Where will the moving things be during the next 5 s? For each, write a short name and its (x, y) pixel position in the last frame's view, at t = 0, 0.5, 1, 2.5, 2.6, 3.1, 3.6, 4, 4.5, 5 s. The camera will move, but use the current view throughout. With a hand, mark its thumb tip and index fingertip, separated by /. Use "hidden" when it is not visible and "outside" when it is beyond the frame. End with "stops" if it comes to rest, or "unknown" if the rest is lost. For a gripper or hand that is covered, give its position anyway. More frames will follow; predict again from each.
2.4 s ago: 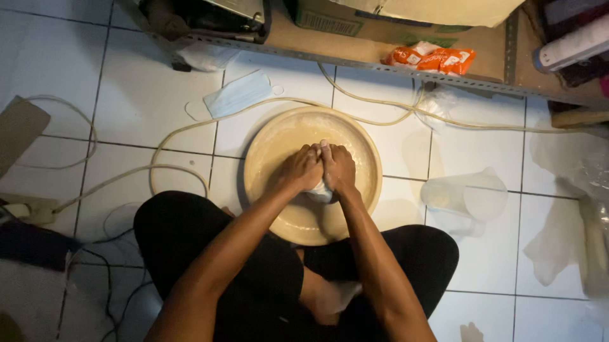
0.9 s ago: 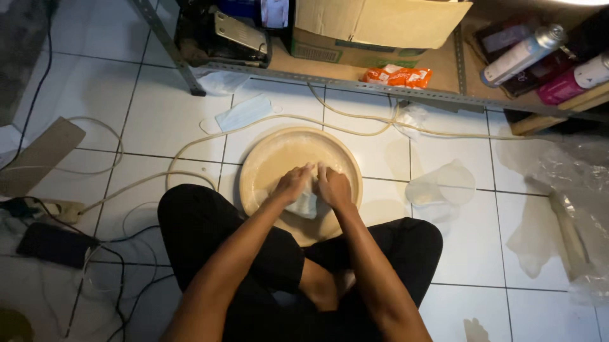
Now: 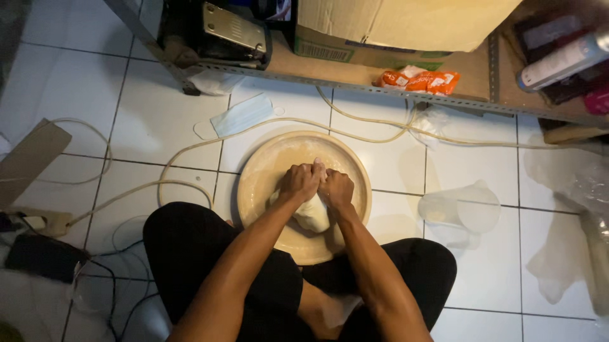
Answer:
lump of pale dough: (307, 209) (307, 217) (307, 227) (297, 211) (287, 190) (319, 196) (303, 214) (308, 200) (309, 204) (311, 224)
left hand: (319, 161)/(313, 178) (316, 174)/(311, 183) (320, 239)/(320, 200) (292, 202)/(284, 193) (273, 172)/(265, 166) (298, 180)/(296, 176) (313, 183)/(305, 178) (309, 168)/(309, 174) (320, 159)/(310, 171) (318, 202)/(320, 188)
right hand: (319, 178)/(325, 181) (317, 181)/(323, 188) (321, 225)/(323, 207) (317, 168)/(330, 186) (314, 169)/(329, 184) (363, 156)/(345, 172) (318, 191)/(318, 181) (308, 174)/(316, 173) (321, 161)/(324, 170) (325, 200)/(328, 204)

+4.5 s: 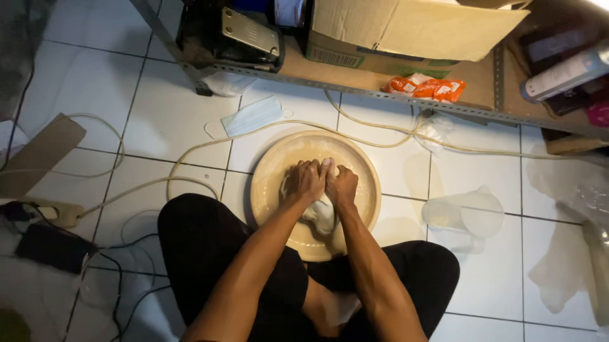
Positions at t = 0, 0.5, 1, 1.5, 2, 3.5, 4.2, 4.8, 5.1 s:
lump of pale dough: (317, 205) (319, 224) (317, 226) (316, 222) (315, 215) (313, 242) (313, 219) (322, 219) (321, 225)
left hand: (329, 161)/(318, 173) (326, 203)/(329, 189) (341, 206)/(331, 206) (345, 204)/(324, 199) (335, 179)/(323, 183) (336, 215)/(317, 213) (339, 189)/(325, 201) (331, 235)/(334, 197) (334, 236)/(334, 199)
right hand: (329, 163)/(332, 172) (334, 200)/(336, 205) (338, 219)/(350, 203) (327, 209)/(327, 211) (332, 191)/(338, 194) (334, 214)/(339, 214) (333, 197)/(339, 204) (346, 183)/(356, 194) (350, 187)/(358, 193)

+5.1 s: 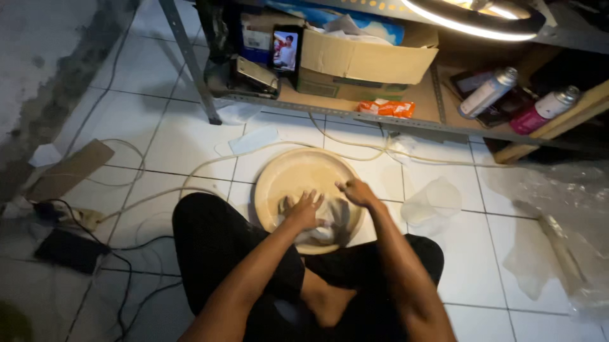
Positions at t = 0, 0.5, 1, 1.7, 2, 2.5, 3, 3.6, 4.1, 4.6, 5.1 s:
lump of pale dough: (314, 218) (317, 212) (314, 218) (312, 215) (306, 219) (307, 213) (303, 220) (309, 216) (306, 207) (311, 213) (319, 228)
left hand: (326, 225)/(324, 195) (332, 221)/(325, 191) (331, 226)/(323, 193) (315, 228)/(317, 203) (311, 210)/(316, 200) (325, 200)/(320, 195) (316, 193)/(313, 197) (293, 202)/(295, 199) (289, 213)/(283, 196) (310, 186)/(299, 185) (329, 201)/(321, 203)
right hand: (336, 183)/(343, 192) (428, 156)/(436, 162) (425, 218)/(433, 214) (324, 196)/(332, 191) (315, 217)/(325, 195) (314, 201)/(323, 194) (312, 202)/(321, 201) (318, 227)/(329, 194) (310, 221)/(325, 192) (331, 203)/(320, 194) (327, 205)/(329, 206)

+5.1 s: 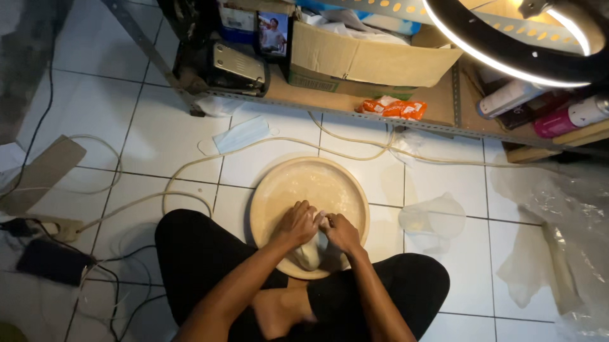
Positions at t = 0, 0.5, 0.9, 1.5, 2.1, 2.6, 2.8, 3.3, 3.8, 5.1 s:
lump of pale dough: (311, 243) (304, 238) (294, 221) (303, 236) (300, 237) (298, 250) (318, 256) (312, 213) (308, 223) (310, 225)
left hand: (322, 216)/(314, 214) (319, 197)/(309, 208) (294, 196)/(302, 179) (292, 206)/(303, 183) (294, 206)/(303, 183) (296, 206)/(305, 183) (305, 207)/(308, 180) (293, 198)/(303, 181) (325, 200)/(311, 196) (317, 214)/(316, 192)
right hand: (320, 220)/(323, 217) (322, 220)/(321, 212) (304, 224)/(299, 195) (288, 237)/(298, 223) (298, 229)/(299, 226) (303, 269)/(306, 241) (311, 267)/(326, 247) (309, 232)/(329, 208) (295, 241)/(320, 206) (323, 208)/(317, 200)

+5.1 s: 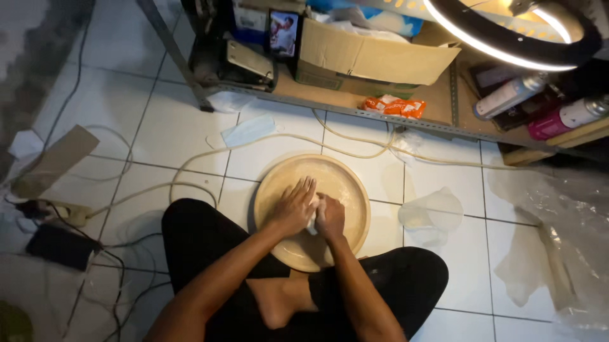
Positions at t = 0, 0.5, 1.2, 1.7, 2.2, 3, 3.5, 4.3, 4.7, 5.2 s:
lump of pale dough: (309, 215) (305, 223) (304, 216) (301, 223) (301, 234) (300, 228) (301, 221) (307, 217) (294, 210) (295, 209)
left hand: (316, 203)/(315, 182) (322, 203)/(309, 215) (320, 184)/(304, 194) (311, 196)/(304, 197) (311, 222)/(306, 202) (326, 200)/(313, 205) (321, 188)/(313, 203) (315, 194)/(304, 196) (314, 193)/(307, 184) (294, 180)/(302, 183)
right hand: (321, 199)/(316, 192) (309, 208)/(312, 209) (316, 191)/(317, 204) (314, 200)/(316, 206) (313, 224)/(310, 208) (314, 205)/(321, 211) (319, 197)/(321, 202) (330, 231)/(338, 214) (319, 238)/(321, 219) (291, 197)/(306, 184)

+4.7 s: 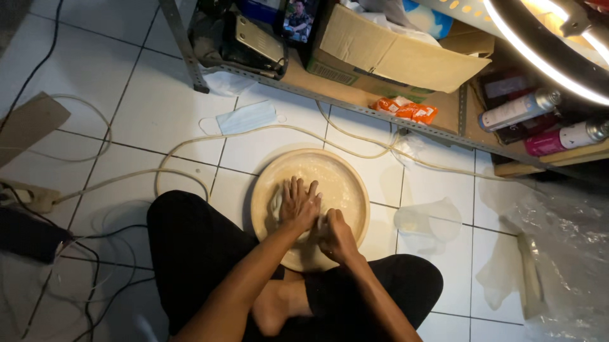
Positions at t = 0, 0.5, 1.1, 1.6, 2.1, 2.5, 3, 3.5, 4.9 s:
lump of pale dough: (299, 211) (299, 210) (297, 219) (304, 216) (302, 232) (301, 231) (305, 233) (303, 238) (298, 225)
left hand: (321, 195)/(314, 184) (300, 178)/(306, 182) (300, 196)/(290, 190) (309, 222)/(303, 221) (327, 203)/(316, 200) (323, 186)/(311, 196) (325, 202)/(319, 196) (308, 253)/(310, 241) (332, 220)/(320, 214)
right hand: (322, 242)/(326, 223) (298, 198)/(314, 184) (321, 188)/(321, 199) (324, 194)/(330, 192) (321, 192)/(320, 196) (313, 190)/(314, 200) (327, 201)/(327, 200) (324, 209)/(327, 202) (323, 182)/(320, 191)

